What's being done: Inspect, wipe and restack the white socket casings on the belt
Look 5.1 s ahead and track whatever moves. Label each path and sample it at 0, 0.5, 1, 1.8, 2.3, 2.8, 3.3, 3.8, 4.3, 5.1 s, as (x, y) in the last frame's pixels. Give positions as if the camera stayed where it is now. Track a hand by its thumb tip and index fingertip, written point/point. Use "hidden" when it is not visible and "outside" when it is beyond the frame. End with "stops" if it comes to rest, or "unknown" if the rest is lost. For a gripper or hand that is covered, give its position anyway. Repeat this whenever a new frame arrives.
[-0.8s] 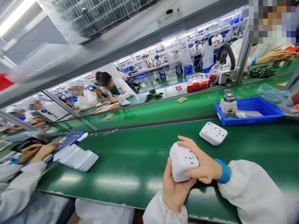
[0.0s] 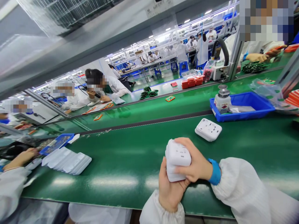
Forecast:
stack of white socket casings: (178, 160) (175, 160) (179, 155) (162, 165) (134, 148) (103, 147) stops
stack of white socket casings: (208, 129) (208, 129) (208, 129) (208, 129) (204, 131) (202, 132) (181, 150) (181, 150) (178, 153) (177, 152)
left hand: (166, 157)/(178, 154) (165, 156)/(179, 154) (165, 156)/(182, 155) (165, 173)/(147, 150) (136, 152)/(126, 139) (151, 147)/(141, 139) (179, 152)/(172, 140) (181, 156)/(174, 141) (183, 167)/(169, 139) (181, 160)/(166, 138)
right hand: (176, 167)/(176, 140) (176, 170)/(177, 138) (179, 156)/(184, 133) (176, 192)/(168, 169) (201, 132)/(198, 130) (203, 140)/(202, 124) (188, 160)/(182, 136) (196, 156)/(184, 131) (190, 169)/(183, 133) (190, 159)/(181, 135)

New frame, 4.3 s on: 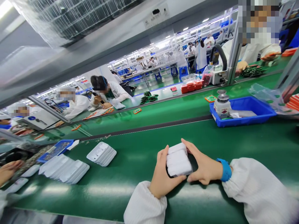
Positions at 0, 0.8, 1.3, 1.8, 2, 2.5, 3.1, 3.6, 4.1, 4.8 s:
stack of white socket casings: (178, 161) (179, 160) (176, 164) (185, 168) (185, 168) (184, 171) (182, 169) (174, 169) (176, 171) (135, 156)
left hand: (184, 177)/(168, 146) (182, 168)/(165, 145) (167, 161)/(169, 148) (173, 155)/(187, 157) (172, 155)/(183, 155) (172, 156)/(183, 153) (168, 156)/(181, 153) (154, 164)/(162, 154) (180, 170)/(153, 158) (142, 156)/(127, 144)
right hand: (191, 179)/(183, 139) (191, 168)/(181, 142) (185, 155)/(175, 156) (194, 143)/(187, 139) (188, 174)/(183, 145) (187, 185)/(180, 147) (184, 193)/(180, 143) (188, 184)/(176, 151) (188, 178)/(176, 157) (189, 175)/(182, 162)

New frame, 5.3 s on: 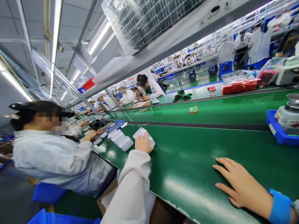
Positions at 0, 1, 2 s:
stack of white socket casings: (149, 141) (162, 148) (135, 136)
left hand: (153, 148)/(146, 132) (166, 157)/(159, 140) (157, 142)/(151, 132)

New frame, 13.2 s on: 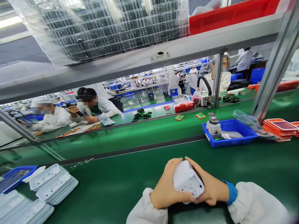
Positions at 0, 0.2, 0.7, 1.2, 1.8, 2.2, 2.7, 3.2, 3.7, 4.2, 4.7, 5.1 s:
stack of white socket casings: (188, 180) (186, 177) (185, 173) (185, 173) (185, 173) (185, 172) (184, 175) (187, 175) (188, 172) stops
left hand: (194, 204)/(181, 160) (192, 200)/(172, 154) (193, 198)/(172, 154) (193, 195)/(174, 155) (192, 196)/(174, 156) (192, 195)/(174, 156) (191, 200)/(173, 155) (192, 197)/(176, 158) (192, 190)/(177, 156) (191, 194)/(174, 154) (192, 197)/(174, 155) (192, 197)/(175, 156)
right hand: (197, 203)/(187, 157) (195, 201)/(189, 157) (190, 192)/(192, 154) (191, 191)/(191, 154) (192, 190)/(192, 154) (191, 191)/(192, 155) (195, 198)/(192, 154) (196, 194)/(191, 154) (195, 189)/(190, 154) (195, 196)/(191, 153) stops

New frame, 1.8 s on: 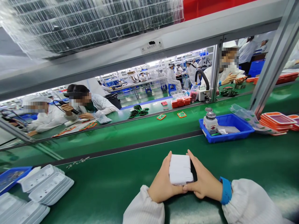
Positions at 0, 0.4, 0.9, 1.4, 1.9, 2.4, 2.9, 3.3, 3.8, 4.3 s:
left hand: (187, 192)/(170, 153) (187, 192)/(170, 153) (186, 197)/(168, 152) (187, 193)/(172, 155) (188, 186)/(172, 153) (187, 190)/(170, 151) (188, 193)/(170, 152) (187, 193)/(171, 153) (186, 199)/(175, 158) (188, 195)/(172, 152)
right hand: (187, 186)/(188, 151) (187, 186)/(188, 152) (190, 194)/(188, 151) (191, 190)/(187, 151) (190, 185)/(186, 150) (191, 191)/(187, 150) (192, 190)/(186, 150) (193, 189)/(186, 150) (190, 181)/(188, 149) (192, 197)/(188, 150)

